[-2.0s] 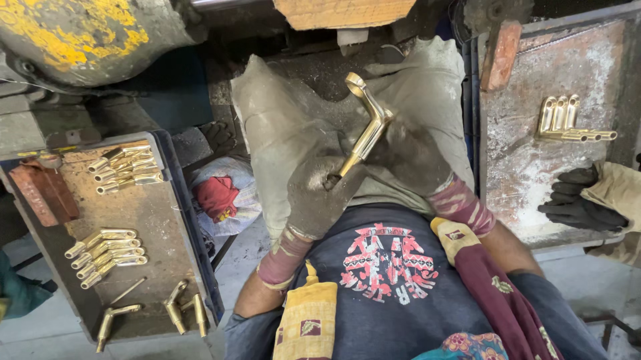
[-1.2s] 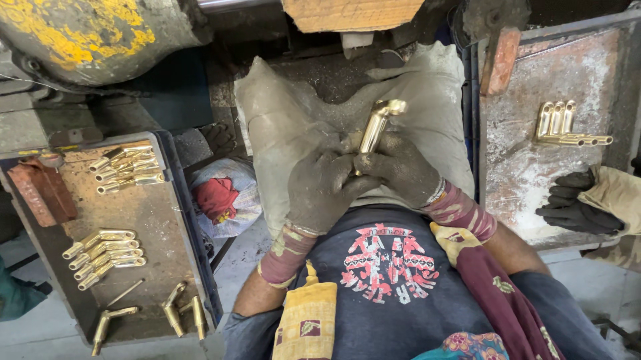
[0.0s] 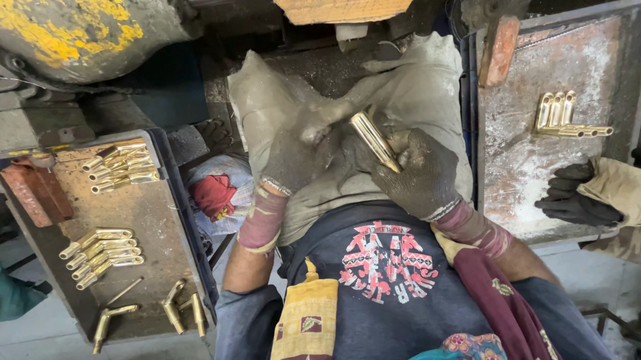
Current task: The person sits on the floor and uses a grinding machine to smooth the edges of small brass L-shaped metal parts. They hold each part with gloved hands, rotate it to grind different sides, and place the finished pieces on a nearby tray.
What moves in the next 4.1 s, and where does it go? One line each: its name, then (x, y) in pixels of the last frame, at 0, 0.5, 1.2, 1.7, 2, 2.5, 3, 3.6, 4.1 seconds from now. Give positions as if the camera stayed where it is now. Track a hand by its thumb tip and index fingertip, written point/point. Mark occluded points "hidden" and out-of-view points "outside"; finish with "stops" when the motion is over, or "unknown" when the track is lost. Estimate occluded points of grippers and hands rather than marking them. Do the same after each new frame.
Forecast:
L-shaped brass part: (370, 135) (377, 132) (378, 133) (377, 134) (377, 134) (375, 135) (375, 135) (363, 100) (348, 65)
left hand: (338, 133)/(344, 107) (340, 132)/(342, 102) (322, 147)/(328, 132) (325, 153)/(327, 135) (323, 155)/(326, 137) (318, 148)/(327, 138) (320, 148)/(328, 138) (303, 93)/(331, 91) (330, 40)/(341, 42)
right hand: (375, 163)/(392, 148) (378, 168)/(390, 153) (384, 177)/(388, 165) (384, 177)/(386, 163) (382, 178)/(383, 159) (381, 183)/(386, 161) (382, 181)/(386, 158) (407, 113)/(396, 97) (379, 62)/(370, 59)

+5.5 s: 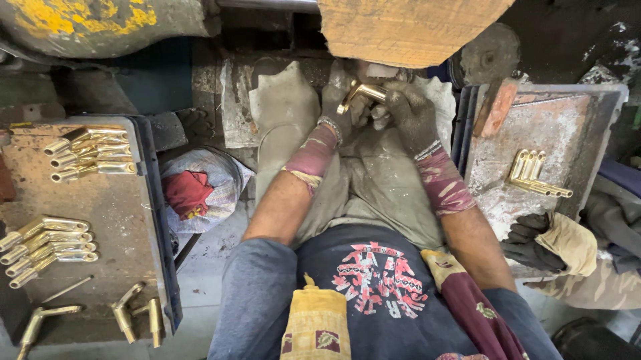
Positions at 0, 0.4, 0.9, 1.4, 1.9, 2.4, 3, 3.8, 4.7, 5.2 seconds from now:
L-shaped brass part: (363, 91) (362, 92) (364, 90) (364, 93) (364, 92) (357, 118) (376, 176) (393, 179) (399, 182) (374, 123)
left hand: (365, 91)/(359, 73) (346, 70)/(356, 60) (345, 59)/(371, 61) (373, 100)/(382, 97) (357, 73)/(382, 80) (355, 100)/(362, 102) (388, 155)/(401, 144) (390, 166)/(401, 144) (395, 155)/(403, 136) (360, 110)/(368, 114)
right hand: (392, 94)/(387, 90) (389, 97)/(389, 90) (395, 94)/(393, 89) (394, 96)/(388, 91) (391, 96)/(385, 93) (387, 144)/(375, 128) (384, 221)/(376, 207) (398, 220)/(398, 196) (401, 225)/(409, 195) (412, 125)/(399, 115)

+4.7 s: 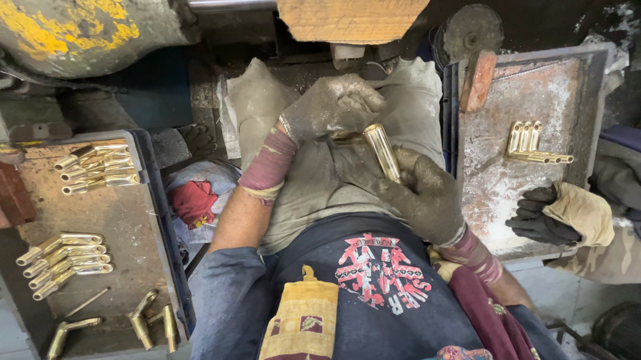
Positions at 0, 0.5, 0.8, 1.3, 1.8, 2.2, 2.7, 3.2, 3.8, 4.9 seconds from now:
L-shaped brass part: (377, 143) (351, 95) (347, 81) (348, 79) (357, 109) (367, 134) (362, 139) stops
left hand: (371, 118)/(377, 100) (335, 84)/(345, 89) (331, 71)/(341, 78) (346, 88)/(346, 85) (346, 97)/(351, 94) (336, 130)/(356, 115) (348, 141)/(357, 118) (341, 136)/(355, 118) stops
right hand: (383, 184)/(389, 155) (385, 89)/(374, 84) (377, 70)/(367, 73) (375, 62)/(367, 73) (397, 109)/(373, 110) (388, 154)/(388, 126) (386, 159)/(385, 129) (386, 158)/(385, 126) (388, 158)/(386, 126) (383, 161)/(385, 130)

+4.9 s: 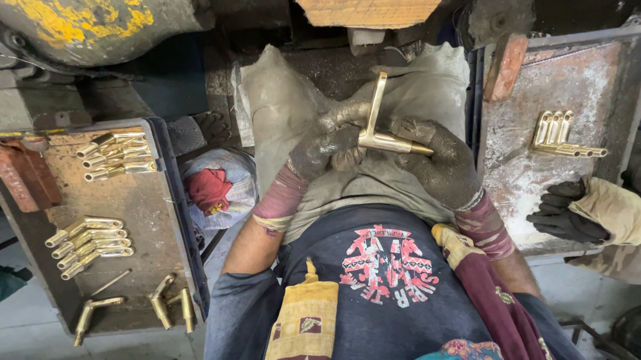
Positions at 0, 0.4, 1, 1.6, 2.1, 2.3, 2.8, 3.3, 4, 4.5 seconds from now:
L-shaped brass part: (377, 135) (376, 135) (373, 91) (366, 66) (365, 61) (366, 60) (367, 125) (367, 146) (367, 131) (365, 87)
left hand: (355, 133)/(368, 116) (352, 133)/(368, 113) (334, 47)/(381, 71) (329, 40)/(373, 42) (337, 44)/(378, 42) (339, 36)/(384, 42) (339, 82)/(373, 84) (345, 91)/(373, 81) (348, 87)/(369, 75) (347, 34)/(380, 44)
right hand: (397, 159)/(400, 127) (396, 159)/(396, 126) (386, 103)/(384, 82) (377, 73)/(382, 55) (372, 63)/(376, 47) (374, 65)/(375, 54) (389, 143)/(387, 115) (395, 170)/(389, 137) (391, 148)/(385, 118) (377, 87)/(376, 78)

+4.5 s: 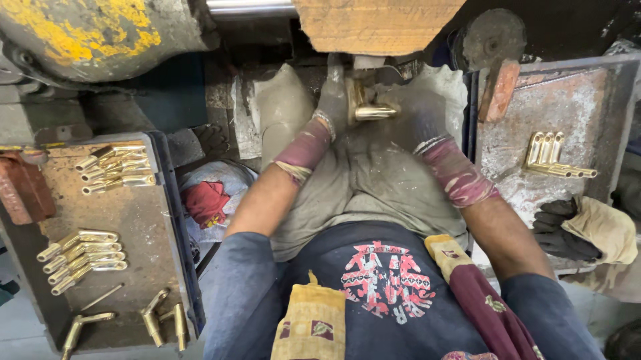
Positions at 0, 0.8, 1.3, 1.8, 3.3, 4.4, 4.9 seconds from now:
L-shaped brass part: (368, 110) (368, 98) (362, 114) (363, 181) (372, 107) (372, 97) (364, 137)
left hand: (351, 61)/(381, 70) (369, 99)/(353, 75) (356, 90)/(353, 85) (344, 100)/(370, 90) (329, 57)/(371, 68) (338, 62)/(375, 61) (321, 84)/(356, 84)
right hand: (379, 110)/(379, 102) (376, 92)/(368, 81) (368, 120)/(369, 108) (390, 186)/(393, 182) (364, 120)/(372, 96) (362, 106)/(367, 82) (367, 161)/(365, 134)

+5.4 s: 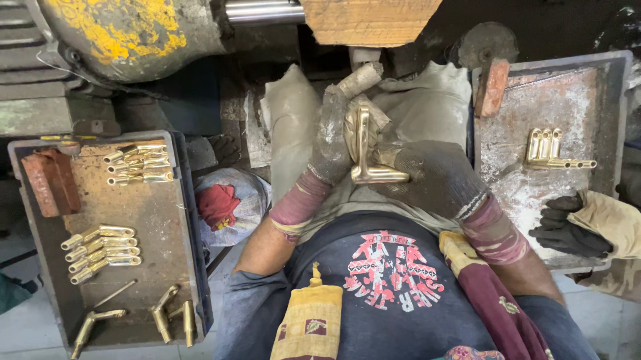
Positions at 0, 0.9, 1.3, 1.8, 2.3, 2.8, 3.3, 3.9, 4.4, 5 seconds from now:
L-shaped brass part: (367, 166) (369, 135) (372, 110) (377, 101) (380, 103) (374, 92) (365, 151) (365, 156) (378, 153) (383, 150)
left hand: (338, 91)/(368, 76) (340, 86)/(365, 81) (339, 60)/(383, 75) (382, 96)/(368, 84) (374, 107)/(363, 83) (365, 68)/(371, 67) (338, 79)/(370, 70) (342, 87)/(373, 77) (354, 88)/(378, 80) (359, 89)/(385, 84)
right hand: (380, 189)/(386, 162) (385, 152)/(385, 123) (384, 105)/(383, 93) (389, 99)/(385, 84) (395, 99)/(387, 82) (381, 86)/(388, 88) (374, 163)/(377, 141) (382, 163)/(379, 146) (371, 162)/(379, 145) (366, 168)/(370, 152)

